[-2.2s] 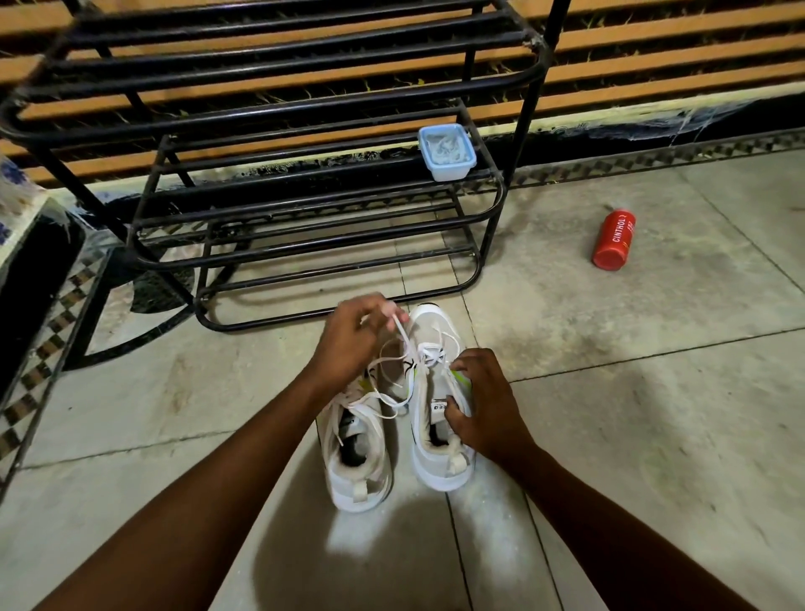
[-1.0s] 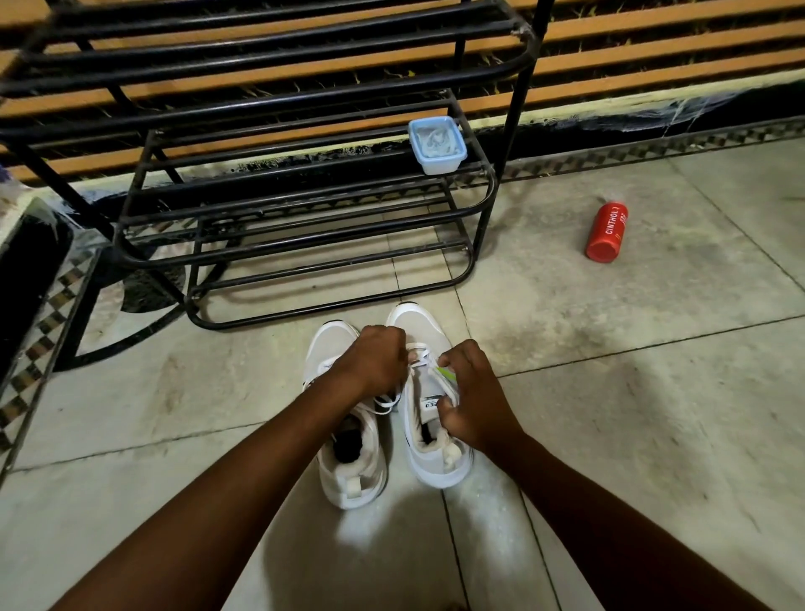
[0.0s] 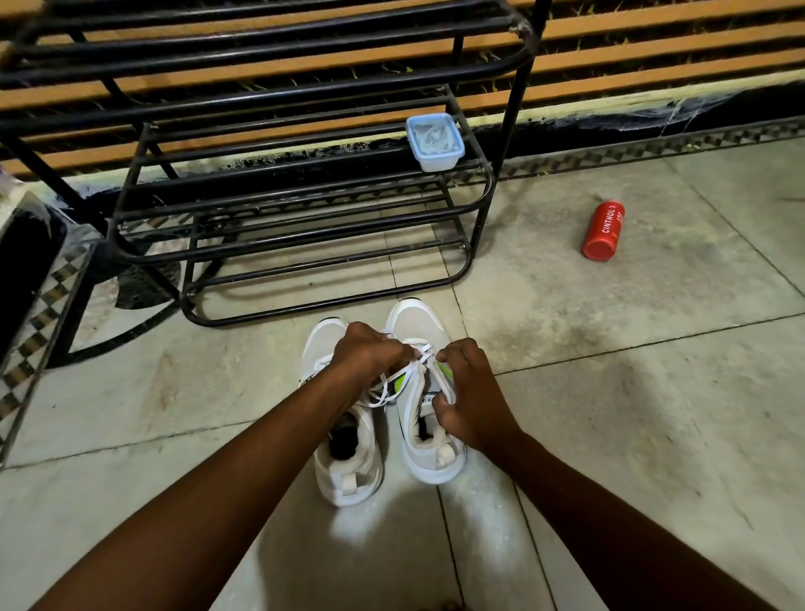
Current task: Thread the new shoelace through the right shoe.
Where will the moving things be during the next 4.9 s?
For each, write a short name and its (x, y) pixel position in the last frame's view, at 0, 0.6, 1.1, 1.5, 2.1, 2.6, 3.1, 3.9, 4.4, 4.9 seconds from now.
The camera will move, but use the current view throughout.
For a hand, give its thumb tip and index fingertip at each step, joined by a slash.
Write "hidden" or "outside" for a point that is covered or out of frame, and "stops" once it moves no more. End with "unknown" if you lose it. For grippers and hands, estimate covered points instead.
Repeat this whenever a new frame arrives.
white shoelace: (410, 360) (404, 343) (401, 300) (387, 294) (398, 321) (416, 328) (424, 327) stops
left hand: (422, 357)/(403, 361) (405, 326)/(410, 324) (402, 268)/(405, 268) (303, 316)/(310, 321) (366, 328)/(372, 333) (419, 361)/(417, 359) (429, 360)/(425, 363) (424, 361)/(427, 363) (434, 362)/(422, 344) (428, 369)/(413, 358)
right hand: (441, 398)/(439, 365) (433, 395)/(436, 363) (409, 302)/(410, 294) (440, 272)/(438, 280) (435, 346)/(443, 323) (445, 371)/(443, 357) (451, 372)/(451, 355) (453, 374)/(451, 354) (444, 361)/(450, 349) (464, 345)/(459, 330)

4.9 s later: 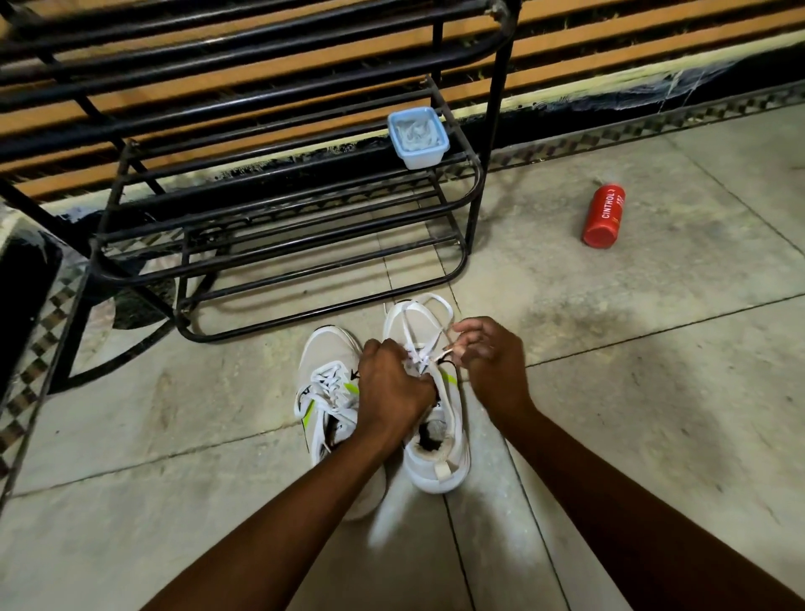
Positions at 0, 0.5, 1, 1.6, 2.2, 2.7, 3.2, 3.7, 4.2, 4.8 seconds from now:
white shoelace: (420, 334) (427, 342) (437, 360) (448, 333) (446, 321) (422, 328) (431, 331) (419, 341) stops
left hand: (428, 374)/(410, 363) (433, 373)/(418, 376) (431, 377)/(411, 376) (439, 374)/(408, 385) (455, 357)/(458, 311) (368, 301)/(381, 305) (407, 374)/(404, 338) (399, 394)/(407, 393) (400, 397)/(406, 391) (390, 386)/(398, 387)
right hand: (462, 348)/(456, 332) (481, 333)/(473, 337) (474, 361)/(469, 365) (474, 279)/(468, 312) (463, 273)/(460, 296) (501, 369)/(494, 378) (486, 365)/(479, 374) (423, 367)/(427, 364) (412, 370)/(424, 373) (412, 374)/(416, 371)

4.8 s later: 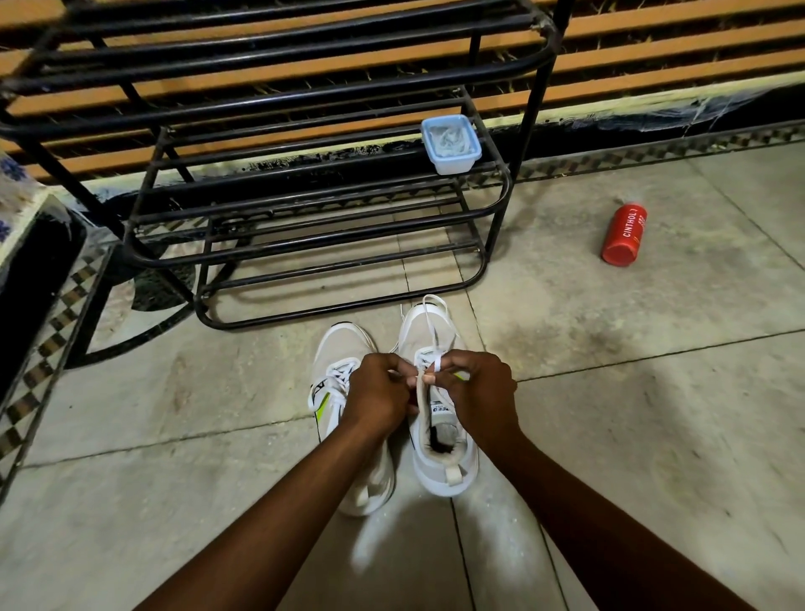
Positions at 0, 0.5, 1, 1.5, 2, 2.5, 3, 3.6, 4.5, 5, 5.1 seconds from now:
white shoelace: (431, 340) (434, 341) (416, 359) (413, 357) (421, 361) (426, 362) (414, 314) (405, 306) (422, 341) stops
left hand: (405, 385)/(412, 387) (411, 366)/(404, 367) (400, 345)/(402, 341) (402, 325)/(406, 315) (419, 351)/(407, 375) (412, 365)/(408, 362) (397, 289)/(403, 291) (331, 337)/(332, 344) (434, 380)/(408, 375) (440, 372)/(423, 368) (439, 370)/(423, 366)
right hand: (428, 374)/(432, 372) (435, 409)/(453, 365) (456, 404)/(457, 371) (458, 406)/(451, 374) (458, 411)/(450, 379) (446, 404)/(450, 377) (408, 319)/(409, 310) (450, 307)/(452, 287) (463, 390)/(471, 367) stops

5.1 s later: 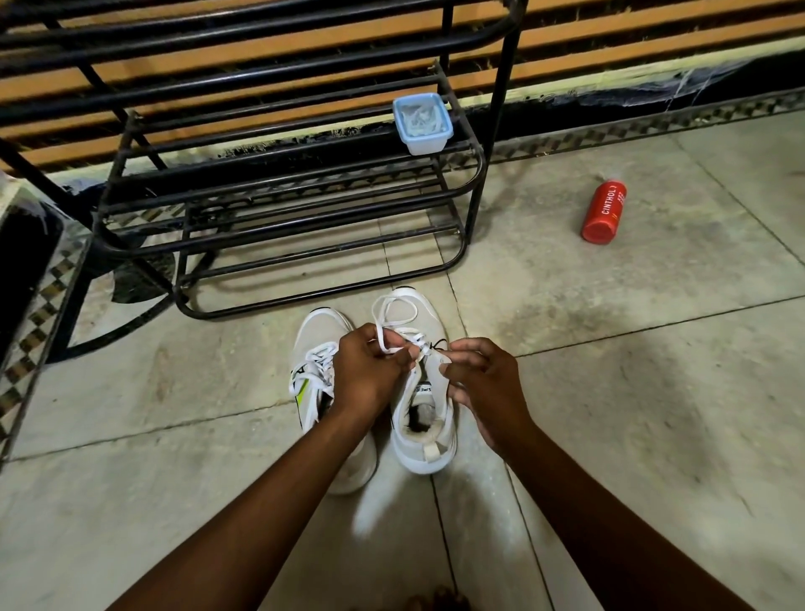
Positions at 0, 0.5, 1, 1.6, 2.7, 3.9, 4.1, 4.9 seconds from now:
white shoelace: (395, 322) (400, 324) (413, 322) (413, 332) (427, 349) (428, 343) (433, 334) (417, 325)
left hand: (415, 352)/(400, 349) (421, 352)/(413, 348) (428, 350)/(414, 329) (404, 352)/(406, 340) (434, 379)/(378, 317) (435, 375)/(406, 364) (422, 360)/(413, 334) (377, 304)/(379, 295)
right hand: (442, 371)/(449, 352) (441, 369)/(449, 351) (442, 359)/(442, 350) (440, 354)/(430, 356) (468, 351)/(470, 354) (456, 325)/(457, 336) (450, 310)/(449, 317) (482, 369)/(488, 386)

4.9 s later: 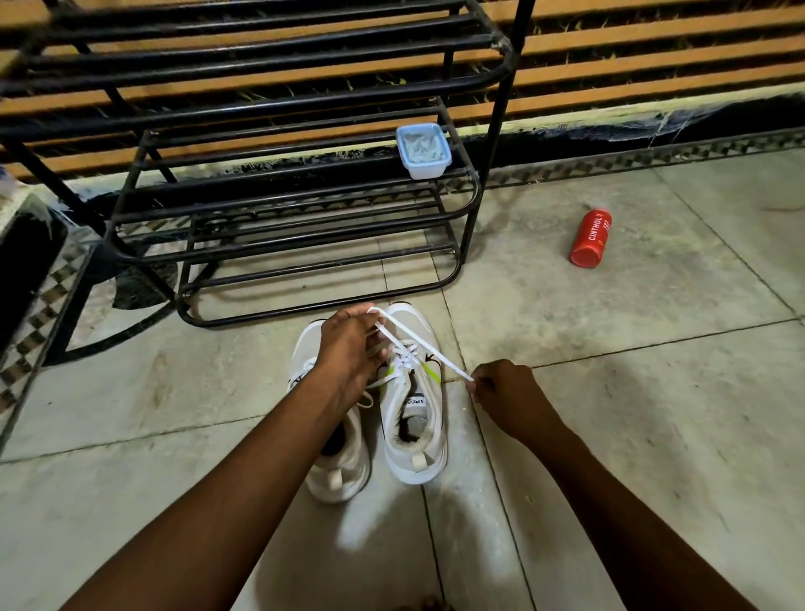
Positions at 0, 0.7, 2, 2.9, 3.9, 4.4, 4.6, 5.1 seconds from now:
white shoelace: (413, 339) (421, 341) (401, 357) (398, 358) (402, 358) (382, 356) (379, 367) (377, 365)
left hand: (376, 317)/(378, 308) (415, 403)/(404, 369) (400, 385)/(394, 384) (393, 392)/(390, 387) (395, 388)/(396, 389) (326, 328)/(335, 317) (333, 290)/(339, 286) (349, 296)/(353, 314)
right hand: (474, 383)/(479, 400) (442, 361)/(449, 354) (397, 375)/(407, 371) (390, 379)/(402, 359) (407, 378)/(421, 366) (430, 408)/(438, 380) stops

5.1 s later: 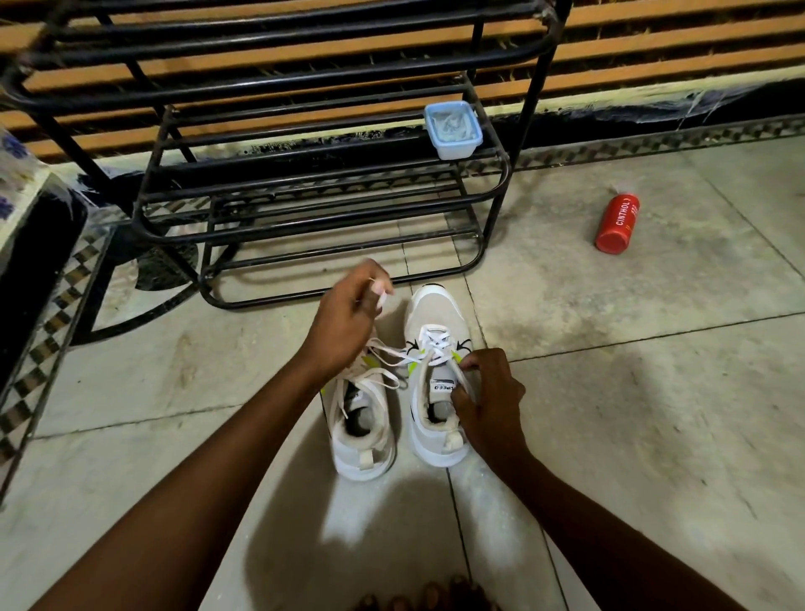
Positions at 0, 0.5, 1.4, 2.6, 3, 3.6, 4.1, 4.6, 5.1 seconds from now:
white shoelace: (407, 348) (426, 350) (406, 307) (394, 331) (432, 343) (436, 334) stops
left hand: (380, 278)/(383, 296) (412, 364)/(414, 356) (370, 289)/(373, 312) (365, 329)/(361, 346) (426, 328)/(418, 340) (442, 346)/(424, 352) (440, 351)/(436, 358) (452, 361)/(446, 363) (445, 355)/(438, 362)
right hand: (461, 390)/(463, 368) (457, 389)/(460, 369) (431, 304)/(433, 309) (450, 324)/(455, 301) (455, 381)/(458, 355) (466, 374)/(474, 361) (464, 376)/(475, 363) (467, 376)/(473, 358) (463, 380)/(470, 343)

